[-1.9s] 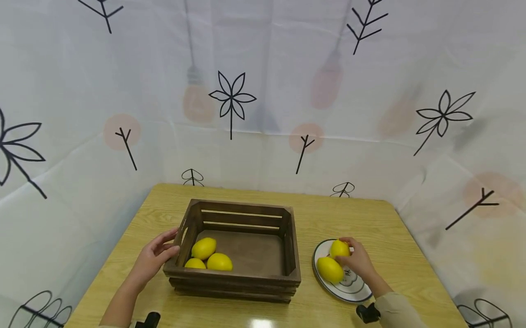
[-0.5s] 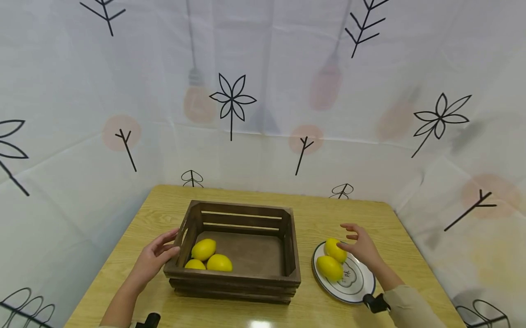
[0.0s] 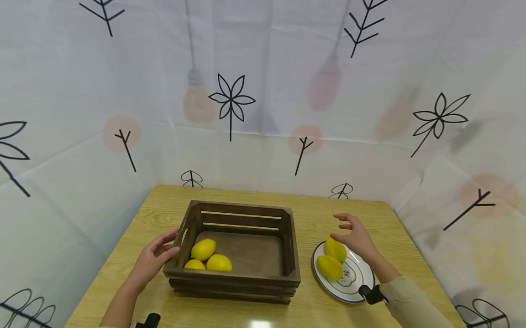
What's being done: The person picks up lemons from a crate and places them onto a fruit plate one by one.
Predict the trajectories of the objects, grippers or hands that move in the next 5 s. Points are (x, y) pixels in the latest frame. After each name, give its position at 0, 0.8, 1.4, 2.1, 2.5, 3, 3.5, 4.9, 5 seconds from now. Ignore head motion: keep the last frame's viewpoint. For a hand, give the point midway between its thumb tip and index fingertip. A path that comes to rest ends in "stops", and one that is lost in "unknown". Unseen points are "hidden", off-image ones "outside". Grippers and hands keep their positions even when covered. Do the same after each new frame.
right hand: (341, 226) (327, 210) (310, 202) (288, 191) (275, 189) (261, 192) (248, 203) (220, 259) (221, 263)

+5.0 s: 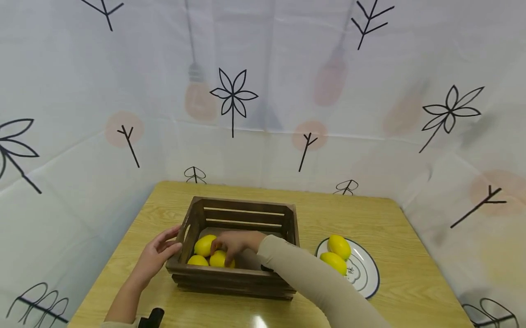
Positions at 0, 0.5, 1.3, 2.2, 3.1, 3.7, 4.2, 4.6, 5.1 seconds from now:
yellow lemon: (222, 261) (230, 254) (221, 220) (235, 207) (258, 200) (277, 204) (292, 212) (300, 220) (310, 227)
right hand: (224, 261) (231, 256) (228, 220) (243, 205) (268, 198) (287, 202) (300, 210) (309, 219) (319, 226)

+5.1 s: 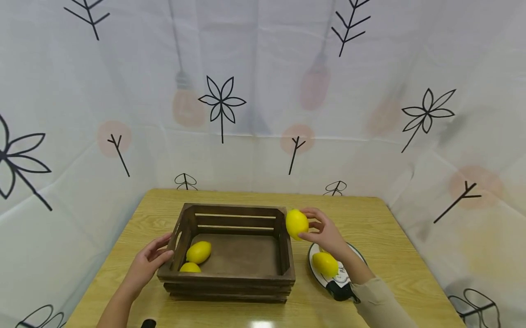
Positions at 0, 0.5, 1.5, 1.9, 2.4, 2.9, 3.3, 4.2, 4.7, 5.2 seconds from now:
yellow lemon: (298, 225) (309, 233) (331, 239) (338, 240) (342, 241) (347, 247) (344, 249) stops
right hand: (306, 224) (317, 231) (341, 236) (348, 237) (353, 238) (357, 245) (354, 248) (355, 241) (350, 238) (341, 231)

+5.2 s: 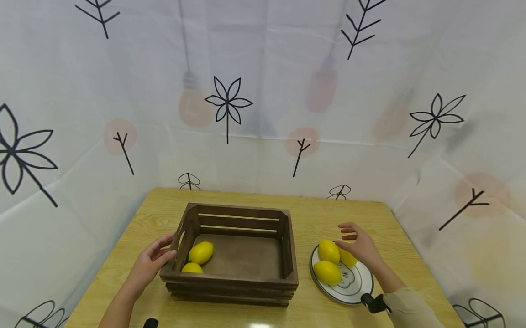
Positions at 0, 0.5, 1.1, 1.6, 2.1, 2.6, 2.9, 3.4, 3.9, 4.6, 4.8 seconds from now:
right hand: (345, 235) (335, 228) (325, 222) (315, 217) (307, 214) (299, 210) (293, 208) (285, 202) (273, 200) (257, 200) (252, 200)

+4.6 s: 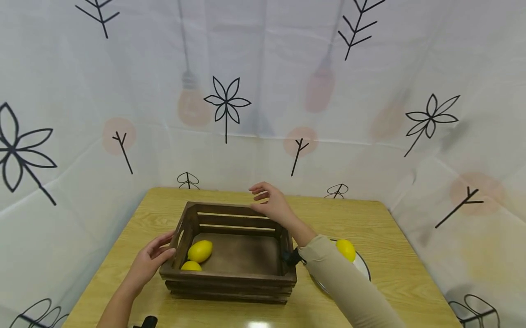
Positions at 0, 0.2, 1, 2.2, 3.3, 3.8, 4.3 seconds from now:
right hand: (256, 199) (251, 199) (236, 204) (213, 221) (207, 251) (205, 254) (208, 249)

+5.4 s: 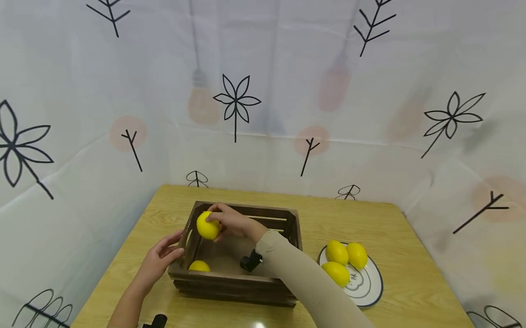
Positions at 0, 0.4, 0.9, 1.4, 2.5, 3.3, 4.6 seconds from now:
yellow lemon: (209, 225) (213, 216) (227, 207) (244, 203) (282, 201) (300, 213) (333, 233)
right hand: (212, 218) (218, 208) (233, 199) (249, 196) (286, 194) (303, 207) (338, 227)

